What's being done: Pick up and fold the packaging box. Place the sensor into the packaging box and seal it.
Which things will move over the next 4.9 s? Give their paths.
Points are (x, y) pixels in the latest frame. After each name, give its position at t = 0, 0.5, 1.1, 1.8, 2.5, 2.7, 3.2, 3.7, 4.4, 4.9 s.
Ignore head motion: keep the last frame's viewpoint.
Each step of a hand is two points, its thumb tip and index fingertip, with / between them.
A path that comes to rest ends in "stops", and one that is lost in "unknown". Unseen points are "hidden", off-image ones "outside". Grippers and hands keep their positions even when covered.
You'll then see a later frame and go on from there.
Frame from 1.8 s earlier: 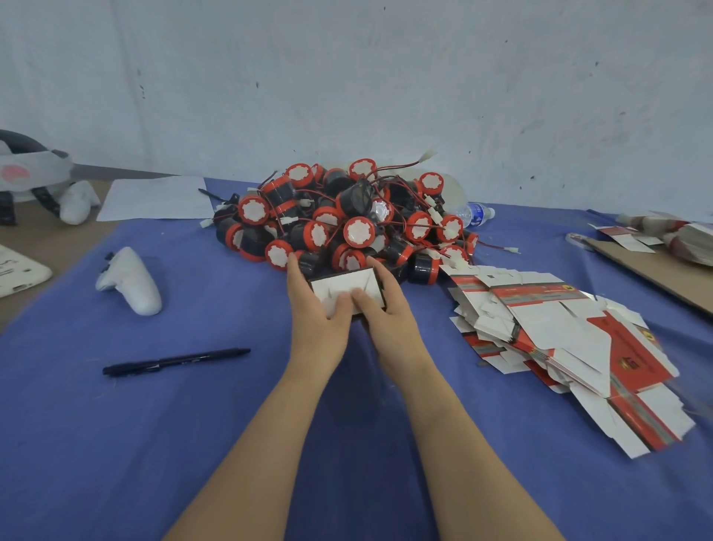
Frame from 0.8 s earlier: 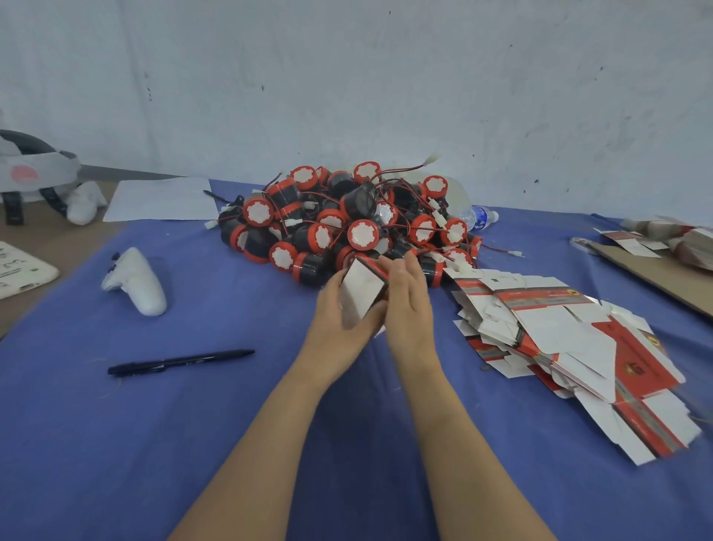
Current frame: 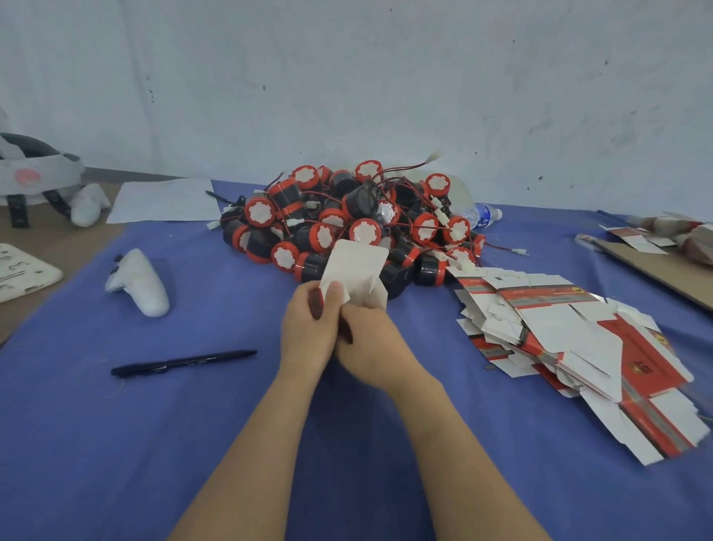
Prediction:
red and white packaging box: (348, 296) (351, 313) (333, 289) (354, 300) (359, 316) (355, 314) (316, 292) (308, 288) (352, 306) (356, 307)
black and red wired sensor: (393, 279) (393, 279) (393, 279) (393, 279) (393, 279) (393, 279) (393, 279) (379, 275) (375, 275) (372, 298)
left hand: (332, 278)/(329, 281) (321, 295)/(331, 282) (317, 260)/(335, 266) (325, 259)/(369, 265) (307, 291)/(313, 320) (308, 299)/(322, 317) (317, 282)/(299, 281) (298, 282)/(282, 282) (373, 310)/(359, 306) (384, 333)/(359, 307)
right hand: (337, 326)/(324, 330) (365, 288)/(353, 310) (420, 258)/(375, 269) (372, 297)/(374, 321) (412, 296)/(398, 292) (398, 315)/(387, 306) (395, 269)/(385, 271) (375, 292)/(389, 259) (351, 266)/(376, 237) (348, 293)/(382, 289)

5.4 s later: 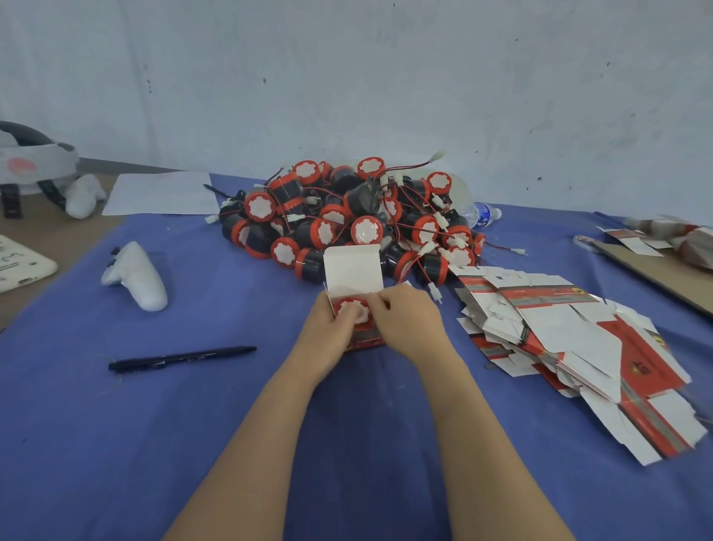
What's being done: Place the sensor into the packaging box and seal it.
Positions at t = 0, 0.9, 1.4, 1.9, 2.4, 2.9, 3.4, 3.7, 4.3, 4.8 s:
left hand: (358, 305)/(362, 287) (370, 313)/(351, 305) (364, 312)/(344, 303) (363, 311)/(344, 305) (365, 311)/(346, 304) (363, 309)/(339, 300) (360, 310)/(338, 299) (362, 310)/(342, 298) (369, 310)/(348, 305) (362, 311)/(342, 300)
right hand: (374, 291)/(381, 321) (384, 270)/(378, 302) (423, 243)/(401, 266) (395, 279)/(399, 247) (380, 298)/(373, 290) (373, 299)/(363, 308) (372, 320)/(367, 313) (372, 307)/(368, 312) (385, 317)/(381, 327) (375, 298)/(366, 295)

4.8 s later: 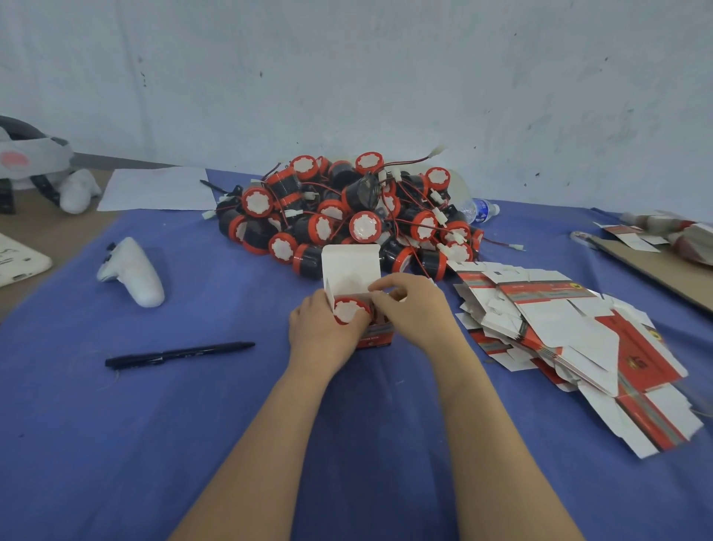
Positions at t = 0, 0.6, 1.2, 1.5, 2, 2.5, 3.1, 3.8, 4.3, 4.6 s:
red and white packaging box: (359, 319) (360, 318) (361, 319) (360, 318) (344, 303) (353, 318) (361, 306) stops
black and red wired sensor: (350, 311) (349, 312) (351, 313) (351, 312) (338, 294) hidden hidden hidden hidden hidden
left hand: (361, 306)/(341, 295) (366, 304)/(338, 294) (362, 307)/(340, 296) (361, 307)/(341, 295) (343, 286)/(326, 263) (323, 302)/(340, 290) (356, 304)/(351, 281) (335, 303)/(345, 282) (350, 298)/(355, 279) (341, 298)/(342, 272)
right hand: (374, 293)/(365, 290) (366, 299)/(368, 302) (379, 309)/(368, 314) (382, 309)/(369, 313) (364, 295)/(352, 285) (367, 310)/(351, 292) (372, 294)/(372, 278) (383, 285)/(375, 280) (384, 287)/(383, 280) (378, 284)/(377, 273)

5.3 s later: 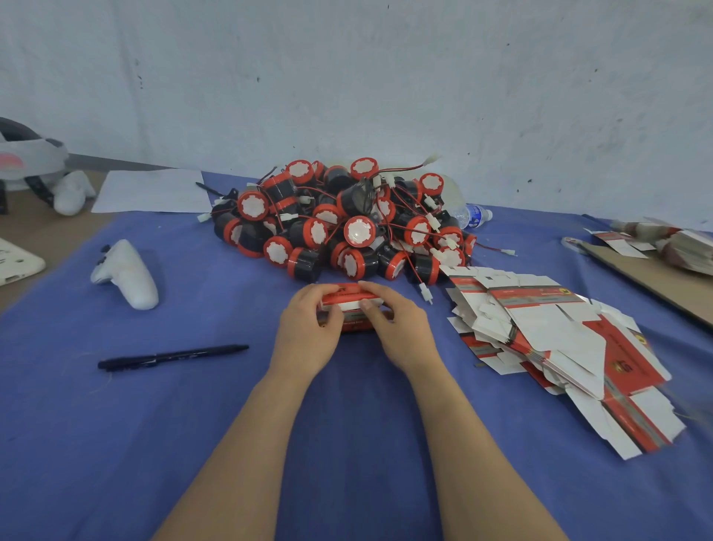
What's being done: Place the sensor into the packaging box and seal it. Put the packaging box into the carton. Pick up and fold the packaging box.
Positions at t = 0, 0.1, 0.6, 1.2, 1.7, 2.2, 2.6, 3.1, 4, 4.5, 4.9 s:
red and white packaging box: (350, 307) (348, 305) (346, 305) (343, 302) (546, 253) hidden hidden hidden hidden hidden hidden
red and white packaging box: (538, 310) (538, 310) (538, 310) (538, 310) (538, 310) (538, 310) (538, 310) (546, 308) (402, 243) (321, 269) (319, 267)
left hand: (332, 300)/(335, 282) (329, 303)/(336, 284) (338, 303)/(337, 283) (327, 299)/(314, 290) (520, 244)/(509, 214) unknown
right hand: (364, 301)/(358, 284) (361, 302)/(355, 283) (372, 292)/(365, 278) (370, 296)/(358, 304) (584, 264)/(581, 258) unknown

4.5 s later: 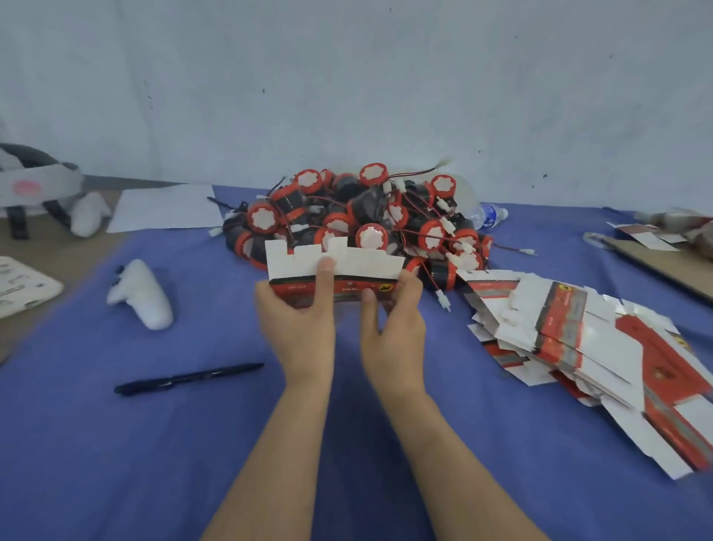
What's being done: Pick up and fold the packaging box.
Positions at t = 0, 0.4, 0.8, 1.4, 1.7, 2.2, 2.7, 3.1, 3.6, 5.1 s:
red and white packaging box: (334, 281) (332, 281) (328, 283) (361, 278) (371, 287) (366, 310) (373, 310) (381, 313) (386, 316) (369, 311)
left hand: (329, 258)/(302, 275) (321, 263)/(291, 269) (314, 262)/(283, 276) (332, 275)/(323, 244) (366, 276)/(342, 258) (315, 268)/(338, 271) (344, 300)/(355, 262) (356, 304)/(377, 300) (382, 293)/(387, 273) (355, 318)/(322, 263)
right hand: (364, 290)/(383, 267) (354, 298)/(381, 268) (346, 300)/(376, 254) (366, 286)/(380, 252) (390, 280)/(379, 269) (386, 291)/(368, 280) (408, 272)/(386, 264) (397, 294)/(384, 287) (390, 318)/(385, 290) (378, 318)/(380, 286)

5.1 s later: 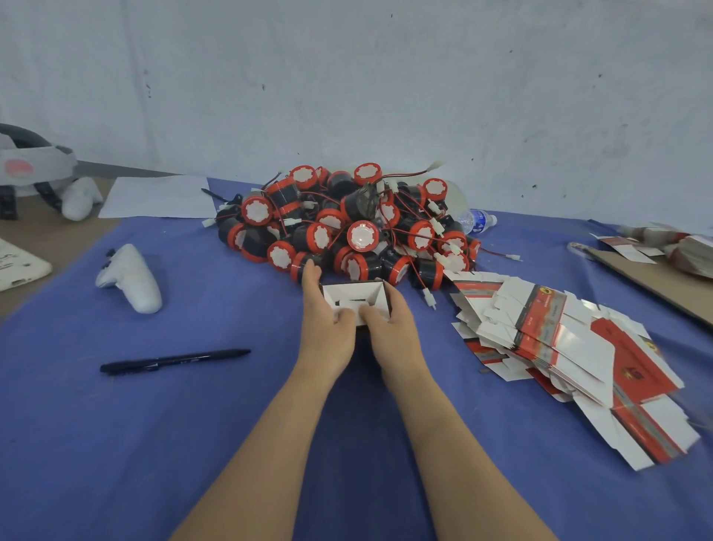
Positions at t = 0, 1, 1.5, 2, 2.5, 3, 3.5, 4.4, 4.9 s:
red and white packaging box: (356, 303) (350, 305) (337, 287) (354, 283) (348, 291) (358, 307) (340, 290) (346, 290) (359, 311)
left hand: (342, 309)/(312, 255) (338, 305)/(316, 269) (302, 284)/(304, 279) (323, 259)/(354, 271) (339, 282)/(328, 282) (337, 293)/(339, 278) (325, 257)/(340, 278) (315, 262)/(334, 254) (306, 286)/(317, 317)
right hand: (365, 311)/(368, 281) (361, 313)/(366, 277) (368, 273)/(386, 261) (327, 311)/(322, 302) (347, 326)/(333, 337) (363, 312)/(358, 304) (435, 262)/(388, 265) (405, 274)/(381, 300) (407, 288)/(385, 303)

